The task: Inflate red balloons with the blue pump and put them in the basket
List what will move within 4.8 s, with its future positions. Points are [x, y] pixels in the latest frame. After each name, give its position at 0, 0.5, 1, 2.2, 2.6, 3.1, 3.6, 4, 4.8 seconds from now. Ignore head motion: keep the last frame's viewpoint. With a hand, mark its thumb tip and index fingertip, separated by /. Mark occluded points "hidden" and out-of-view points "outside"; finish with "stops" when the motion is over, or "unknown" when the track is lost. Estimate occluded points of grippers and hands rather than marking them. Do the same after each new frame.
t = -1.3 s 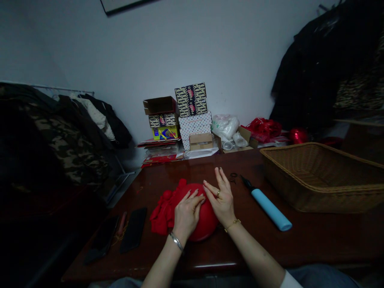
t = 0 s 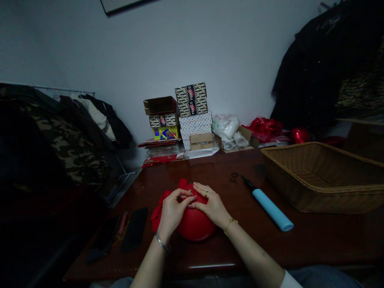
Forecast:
inflated red balloon: [196, 215] [193, 216] [188, 213] [190, 209] [190, 207] [191, 207] [191, 207] [191, 209] [190, 211]
left hand: [193, 197]/[191, 196] [189, 194]/[188, 191] [184, 195]/[186, 193] [185, 202]/[185, 202] [185, 206]/[190, 201] [186, 205]/[191, 204] [191, 207]/[191, 207] [188, 204]/[187, 205] [184, 215]/[178, 218]
right hand: [191, 206]/[192, 186] [187, 202]/[184, 197] [187, 205]/[185, 204] [188, 205]/[186, 204] [188, 206]/[187, 208] [189, 205]/[187, 207] [188, 208]/[188, 209] [189, 207]/[187, 208] [192, 205]/[188, 203]

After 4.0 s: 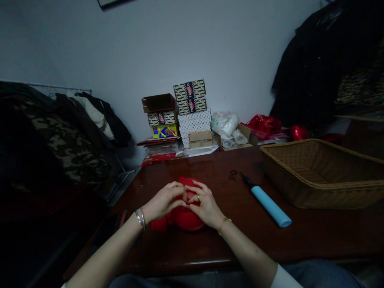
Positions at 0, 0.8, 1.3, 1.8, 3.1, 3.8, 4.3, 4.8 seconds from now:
inflated red balloon: [190, 206] [189, 209] [188, 214] [191, 209] [193, 203] [198, 216] stops
left hand: [186, 202]/[186, 203] [183, 213]/[177, 216] [176, 195]/[177, 185] [191, 204]/[189, 193] [190, 203]/[199, 197] [187, 193]/[189, 189] [188, 195]/[189, 191] [189, 194]/[188, 194]
right hand: [188, 204]/[186, 206] [190, 202]/[187, 201] [191, 200]/[185, 199] [190, 201]/[186, 201] [196, 198]/[192, 200] [194, 210]/[200, 213] [196, 191]/[189, 184] [192, 194]/[192, 186]

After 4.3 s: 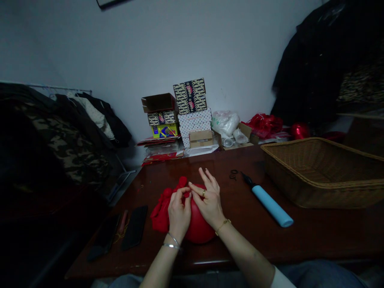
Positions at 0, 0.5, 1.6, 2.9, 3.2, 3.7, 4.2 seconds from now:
inflated red balloon: [197, 217] [198, 216] [198, 217] [196, 217] [194, 216] [190, 224] [188, 220]
left hand: [188, 196]/[189, 191] [188, 194]/[187, 194] [187, 203]/[189, 202] [184, 209]/[187, 210] [183, 206]/[185, 207] [179, 207]/[183, 210] [180, 201]/[182, 201]
right hand: [196, 191]/[189, 184] [192, 194]/[191, 187] [189, 206]/[188, 205] [191, 207]/[190, 206] [192, 205]/[190, 204] [193, 201]/[193, 200] [193, 198]/[193, 199]

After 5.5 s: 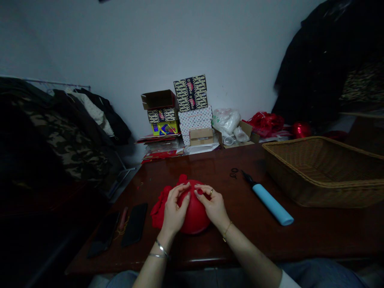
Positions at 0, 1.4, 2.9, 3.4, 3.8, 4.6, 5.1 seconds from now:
inflated red balloon: [193, 209] [190, 201] [216, 175] [234, 165] [249, 157] [302, 140] [323, 145]
left hand: [188, 195]/[188, 187] [188, 192]/[188, 187] [213, 179]/[208, 162] [230, 169]/[227, 154] [248, 163]/[243, 145] [306, 145]/[299, 128] [317, 153]/[313, 136]
right hand: [198, 193]/[196, 192] [196, 204]/[202, 180] [223, 193]/[234, 163] [241, 186]/[254, 156] [257, 178]/[277, 149] [307, 161]/[350, 133] [323, 162]/[368, 136]

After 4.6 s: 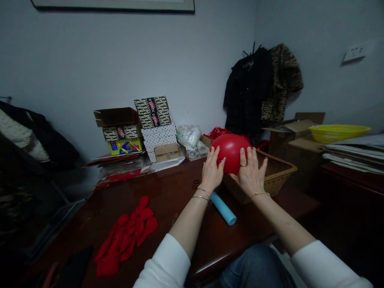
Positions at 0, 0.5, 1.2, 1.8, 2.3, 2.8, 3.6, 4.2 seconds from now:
inflated red balloon: [231, 154] [244, 156] [245, 161] [245, 169] stops
left hand: [224, 160]/[220, 147] [234, 164]/[232, 152] [238, 166]/[236, 157] [238, 169]/[232, 160] [224, 177]/[217, 167] [184, 207]/[177, 196] [142, 223]/[139, 214] [145, 217]/[146, 217]
right hand: [231, 171]/[244, 150] [241, 170]/[256, 151] [241, 172]/[252, 151] [243, 170]/[251, 155] [235, 170]/[244, 154] [202, 198]/[203, 183] [210, 209]/[211, 196] [215, 207]/[213, 197]

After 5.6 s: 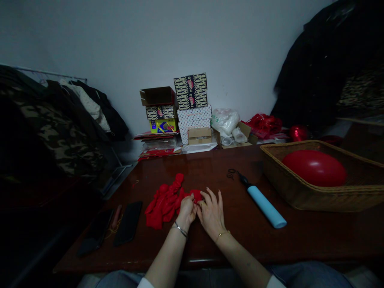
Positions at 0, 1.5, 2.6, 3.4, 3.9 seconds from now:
small red balloon: [196, 196] [190, 192] [186, 186] [181, 181] [173, 174]
blue hand pump: [263, 203] [260, 198] [221, 206] [206, 209] [203, 207]
left hand: [194, 194]/[193, 195] [189, 188]/[190, 185] [190, 179]/[192, 178] [187, 177]/[191, 181] [181, 171]/[184, 174]
right hand: [199, 206]/[198, 205] [258, 200]/[259, 188] [227, 214]/[219, 195] [209, 219]/[209, 197] [209, 223]/[208, 200]

